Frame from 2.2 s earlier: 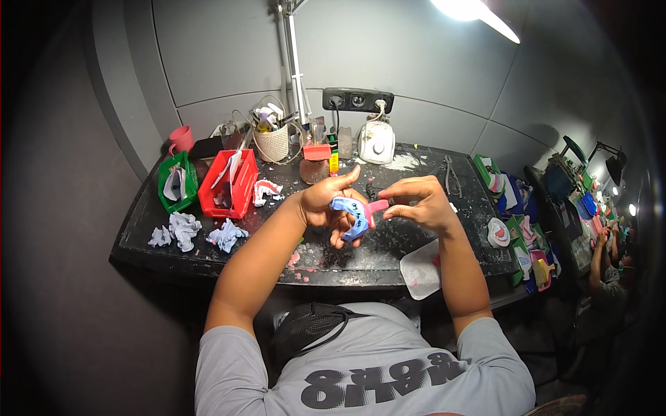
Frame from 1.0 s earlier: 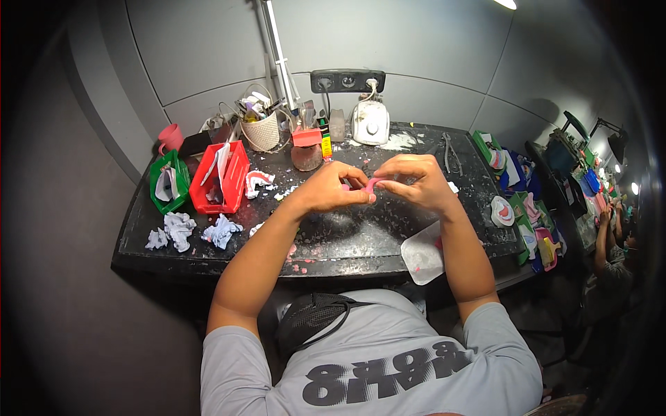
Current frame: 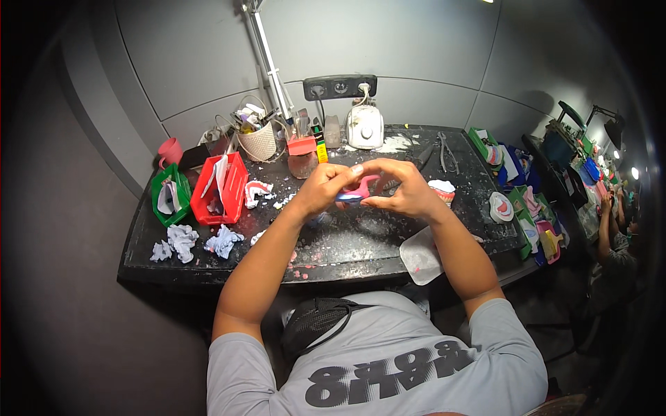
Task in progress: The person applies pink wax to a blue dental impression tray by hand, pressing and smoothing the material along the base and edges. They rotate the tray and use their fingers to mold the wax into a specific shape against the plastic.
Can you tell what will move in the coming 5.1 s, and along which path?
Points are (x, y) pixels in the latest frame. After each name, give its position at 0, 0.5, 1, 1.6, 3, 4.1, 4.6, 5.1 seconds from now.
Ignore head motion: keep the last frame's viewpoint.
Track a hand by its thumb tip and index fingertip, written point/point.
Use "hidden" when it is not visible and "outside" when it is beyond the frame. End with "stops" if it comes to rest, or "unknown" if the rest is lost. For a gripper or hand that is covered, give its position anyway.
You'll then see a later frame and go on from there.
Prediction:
blue dental impression tray with pink wax: (356, 191) (360, 170) (356, 179) (359, 173) (357, 170) (354, 171) (351, 172) (362, 181)
left hand: (358, 171)/(360, 190) (353, 164)/(359, 154) (350, 160)/(363, 166) (359, 166)/(358, 156) (358, 169)/(357, 153) (352, 161)/(354, 155) (352, 164)/(356, 162) (358, 186)/(364, 173)
right hand: (366, 203)/(358, 170) (368, 184)/(371, 161) (365, 181)/(364, 166) (369, 176)/(366, 165) (372, 174)/(364, 163) (380, 163)/(376, 155) (368, 180)/(366, 154) (366, 182)/(360, 156)

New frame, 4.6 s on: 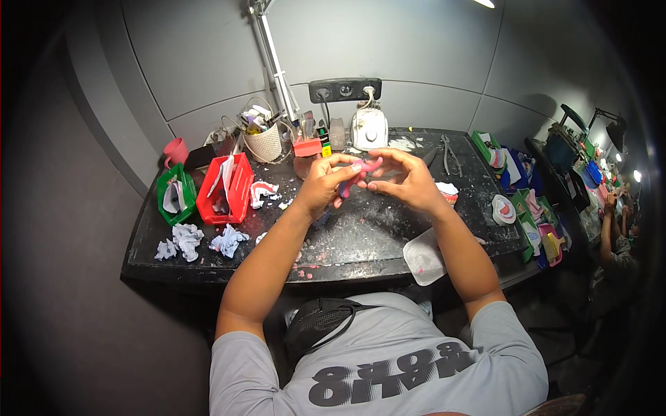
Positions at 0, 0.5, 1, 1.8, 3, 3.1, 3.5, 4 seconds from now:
blue dental impression tray with pink wax: (356, 174) (367, 183) (364, 174) (357, 165) (359, 163) (359, 163) (363, 166) (363, 167)
left hand: (357, 166)/(361, 164) (363, 187)/(368, 175) (358, 183)/(362, 162) (354, 177)/(352, 160) (355, 174)/(352, 155) (356, 175)/(352, 155) (358, 179)/(356, 160) (359, 180)/(357, 161)
right hand: (373, 182)/(371, 156) (371, 183)/(365, 158) (379, 173)/(375, 159) (380, 169)/(378, 153) (368, 180)/(366, 190) (368, 181)/(366, 190) (368, 181)/(367, 191) (369, 178)/(365, 185)

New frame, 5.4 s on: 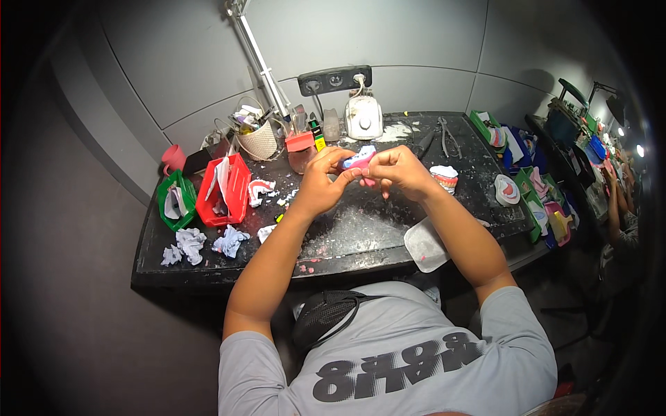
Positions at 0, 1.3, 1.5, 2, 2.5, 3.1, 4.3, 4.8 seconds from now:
blue dental impression tray with pink wax: (360, 160) (360, 156) (360, 156) (358, 158) (358, 163) (349, 159) (345, 159) (343, 159)
right hand: (367, 170)/(364, 177) (368, 163)/(366, 169) (368, 163)/(367, 169) (369, 159)/(367, 168) (375, 149)/(368, 160) (371, 157)/(368, 149) (366, 174)/(361, 157) (369, 173)/(361, 157)

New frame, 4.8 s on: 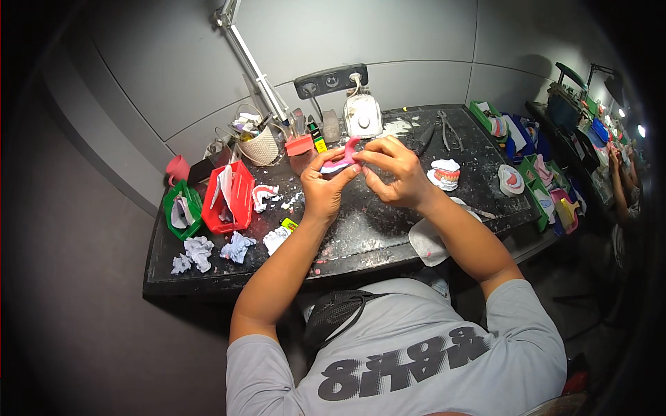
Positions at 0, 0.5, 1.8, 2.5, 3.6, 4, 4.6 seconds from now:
blue dental impression tray with pink wax: (342, 159) (343, 157) (343, 161) (344, 163) (313, 162) (323, 160) (336, 160)
left hand: (358, 168)/(346, 150) (359, 166)/(347, 150) (350, 171)/(342, 145) (350, 174)/(343, 148) (316, 166)/(311, 146) (326, 166)/(317, 146) (343, 169)/(331, 149)
right hand: (369, 172)/(360, 156) (370, 172)/(361, 156) (370, 175)/(363, 147) (365, 181)/(357, 159) (344, 189)/(337, 163) (345, 186)/(341, 158) (361, 185)/(356, 157)

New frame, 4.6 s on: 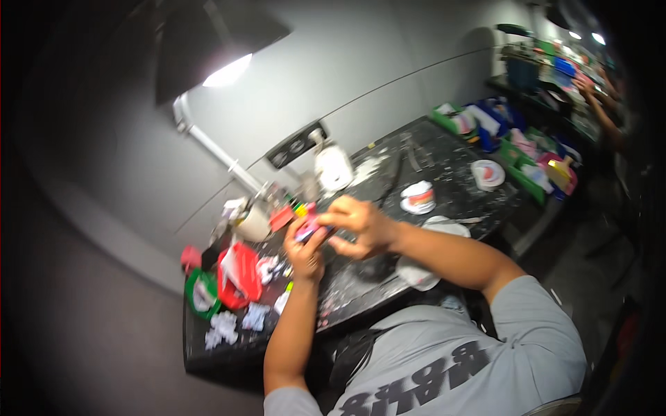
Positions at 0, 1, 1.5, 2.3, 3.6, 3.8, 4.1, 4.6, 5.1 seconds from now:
blue dental impression tray with pink wax: (308, 227) (307, 226) (306, 228) (308, 225) (317, 227) (323, 227) (324, 221) (330, 208) (331, 209)
right hand: (334, 242)/(320, 221) (334, 244)/(314, 222) (334, 243)/(318, 222) (325, 228)/(324, 216) (323, 241)/(318, 218) (325, 245)/(314, 218) (325, 240)/(313, 205) (328, 229)/(316, 188) (330, 226)/(318, 187)

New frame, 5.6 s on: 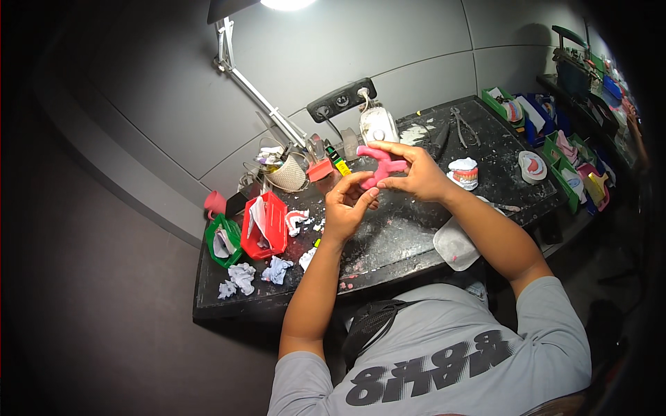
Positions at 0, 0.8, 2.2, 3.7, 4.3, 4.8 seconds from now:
blue dental impression tray with pink wax: (381, 166) (382, 165) (379, 165) (377, 176) (377, 182) (377, 186)
right hand: (380, 186)/(369, 142) (382, 180)/(370, 144) (378, 168)/(370, 159) (374, 183)/(367, 178) (380, 183)/(378, 181) (377, 187)/(379, 185)

